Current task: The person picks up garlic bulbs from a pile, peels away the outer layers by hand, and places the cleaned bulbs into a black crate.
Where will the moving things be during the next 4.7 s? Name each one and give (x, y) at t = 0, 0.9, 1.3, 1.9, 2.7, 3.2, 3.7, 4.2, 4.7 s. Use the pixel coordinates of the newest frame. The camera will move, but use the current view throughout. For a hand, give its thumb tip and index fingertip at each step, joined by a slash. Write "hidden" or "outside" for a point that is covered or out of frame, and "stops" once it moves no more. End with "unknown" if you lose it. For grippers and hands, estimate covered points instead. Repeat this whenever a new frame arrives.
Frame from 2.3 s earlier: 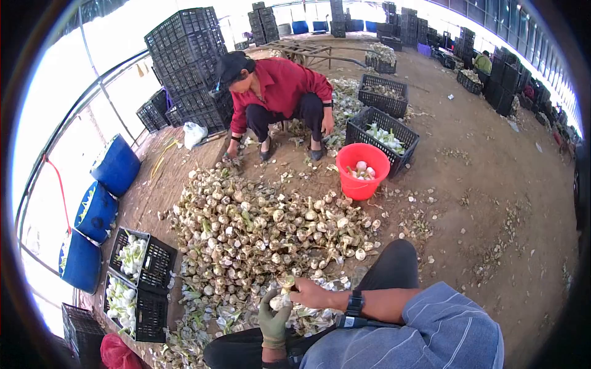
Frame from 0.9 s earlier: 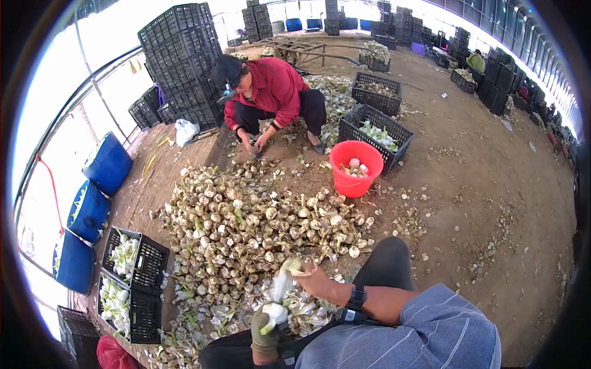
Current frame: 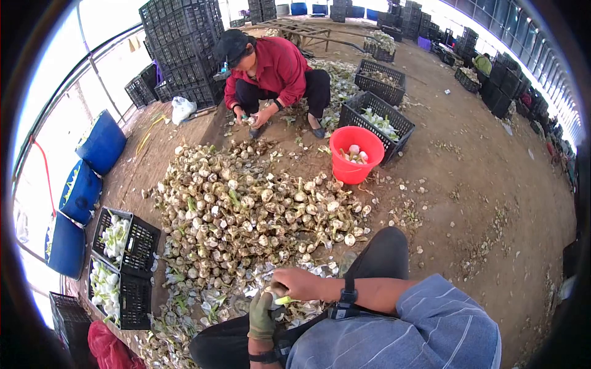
garlic bulb: (276, 297) (272, 303) (266, 300) (266, 305) (271, 299) (263, 297) (256, 283) (244, 277) hidden
left hand: (265, 293)/(275, 288) (266, 302)/(270, 290) (256, 294)/(268, 293) (274, 303)/(273, 293) (275, 301)/(276, 295) (275, 300)/(256, 284) (258, 300)/(241, 283) (209, 309)/(208, 303) (210, 302)/(212, 293)
right hand: (279, 292)/(278, 286) (276, 282)/(278, 278) (269, 296)/(268, 285) (273, 298)/(274, 291) (265, 295)/(270, 290) (268, 272)/(268, 272) (258, 292)/(255, 273) (241, 272)/(239, 272) (271, 272)/(278, 274)

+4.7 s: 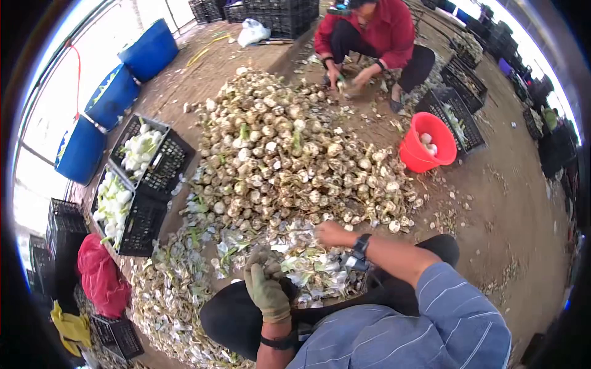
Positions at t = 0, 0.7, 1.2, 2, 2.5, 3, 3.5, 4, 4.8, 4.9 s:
garlic bulb: hidden (356, 181) (340, 235) (328, 269) (323, 264) (315, 266) (314, 278) (316, 283) (324, 281) (323, 281)
left hand: (253, 264)/(257, 252) (303, 232)/(301, 227) (340, 238)/(335, 227) (339, 277)/(319, 259) (330, 274)/(314, 251) (316, 272)/(313, 252) (309, 284)/(320, 266) (315, 279)/(320, 267) (330, 290)/(326, 269) (333, 294)/(327, 268)
right hand: (315, 236)/(321, 239) (360, 182)/(357, 178) (357, 230)/(353, 228) (342, 261)/(335, 251) (343, 260)/(335, 248) (333, 277)/(332, 263) (362, 244)/(358, 230) (332, 284)/(333, 278) (330, 270)/(332, 267) (333, 259)/(335, 259)

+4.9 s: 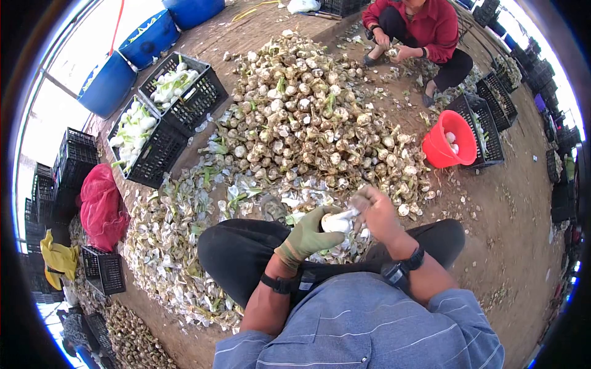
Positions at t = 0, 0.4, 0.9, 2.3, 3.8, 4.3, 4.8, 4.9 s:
garlic bulb: (335, 223) (336, 224) (335, 227) (181, 140) hidden hidden hidden hidden
garlic bulb: hidden hidden hidden hidden (392, 157) (341, 177) (343, 202) (341, 205)
left hand: (343, 238)/(341, 213) (343, 239)/(339, 207) (335, 236)/(338, 202) (223, 209)/(219, 194) (328, 180)/(322, 173) (347, 180)/(338, 172) (350, 211)/(349, 185) (349, 212)/(347, 188)
right hand: (351, 200)/(351, 203) (345, 223)/(344, 209) (370, 192)/(358, 201) (189, 131)/(187, 139) (391, 160)/(395, 152) (356, 185)/(353, 170) (345, 200)/(349, 186) (343, 201)/(346, 187)

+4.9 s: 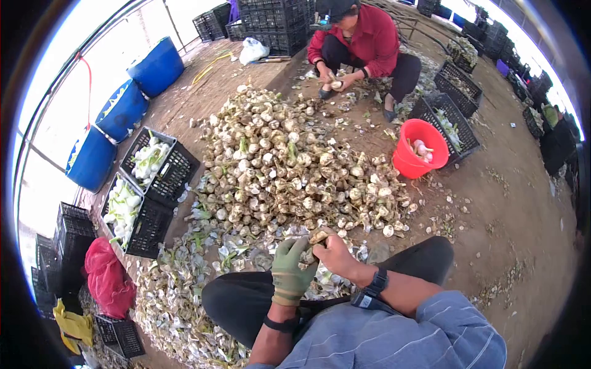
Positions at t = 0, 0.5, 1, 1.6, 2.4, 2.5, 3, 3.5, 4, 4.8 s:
garlic bulb: (308, 253) (301, 262) (302, 263) (294, 259) (278, 265) (279, 263) (279, 273) (290, 270) (284, 276) (283, 276)
left hand: (314, 259)/(305, 239) (311, 271)/(301, 248) (310, 273)/(302, 249) (296, 264)/(294, 246) (269, 272)/(275, 256) (271, 268)/(274, 252) (277, 270)/(283, 258) (285, 273)/(288, 258) stops
right hand: (311, 247)/(314, 232) (310, 257)/(309, 236) (312, 256)/(306, 245) (305, 263)/(307, 251) (315, 247)/(318, 238) (314, 260)/(315, 246) (292, 272)/(290, 264) (298, 248)/(297, 249) (293, 256)/(293, 253) (295, 270)/(296, 262)

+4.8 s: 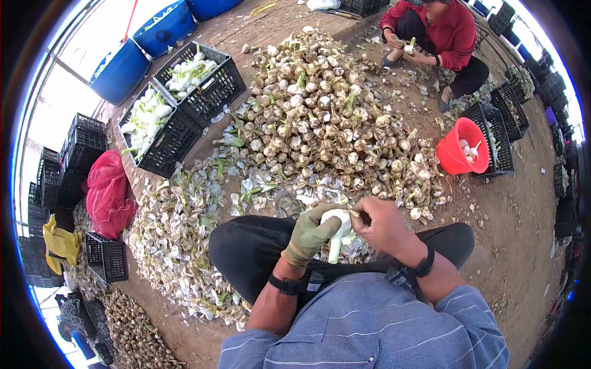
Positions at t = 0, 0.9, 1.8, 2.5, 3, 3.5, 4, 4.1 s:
garlic bulb: (336, 223) (342, 204) (156, 178) hidden hidden hidden hidden hidden
garlic bulb: hidden hidden hidden hidden (415, 166) (396, 181) (368, 198) (364, 204)
left hand: (337, 222)/(341, 209) (320, 203)/(330, 198) (155, 180)/(151, 179) (167, 144)/(161, 140) (249, 130)/(240, 109) (378, 180)/(363, 161) (364, 222)/(359, 193) (358, 227)/(356, 198)
right hand: (354, 219)/(357, 210) (351, 201)/(352, 193) (330, 200)/(334, 204) (363, 223)/(365, 222) (414, 178)/(412, 171) (393, 174)/(386, 167) (371, 195)/(366, 188) (366, 201)/(362, 195)

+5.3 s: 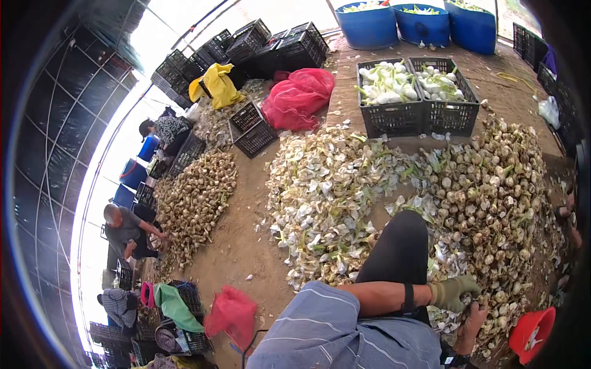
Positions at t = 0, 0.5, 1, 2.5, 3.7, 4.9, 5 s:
left hand: (460, 307)/(477, 293) (472, 287)/(472, 278) (470, 305)/(481, 300) (469, 304)/(470, 301) (463, 304)/(479, 280) (463, 244)/(467, 244) (470, 250)/(474, 251)
right hand: (476, 301)/(482, 295) (472, 296)/(476, 294) (490, 303)/(490, 303) (469, 307)/(474, 306) (494, 298)/(497, 289) (469, 288)/(468, 294) (476, 314)/(476, 318)

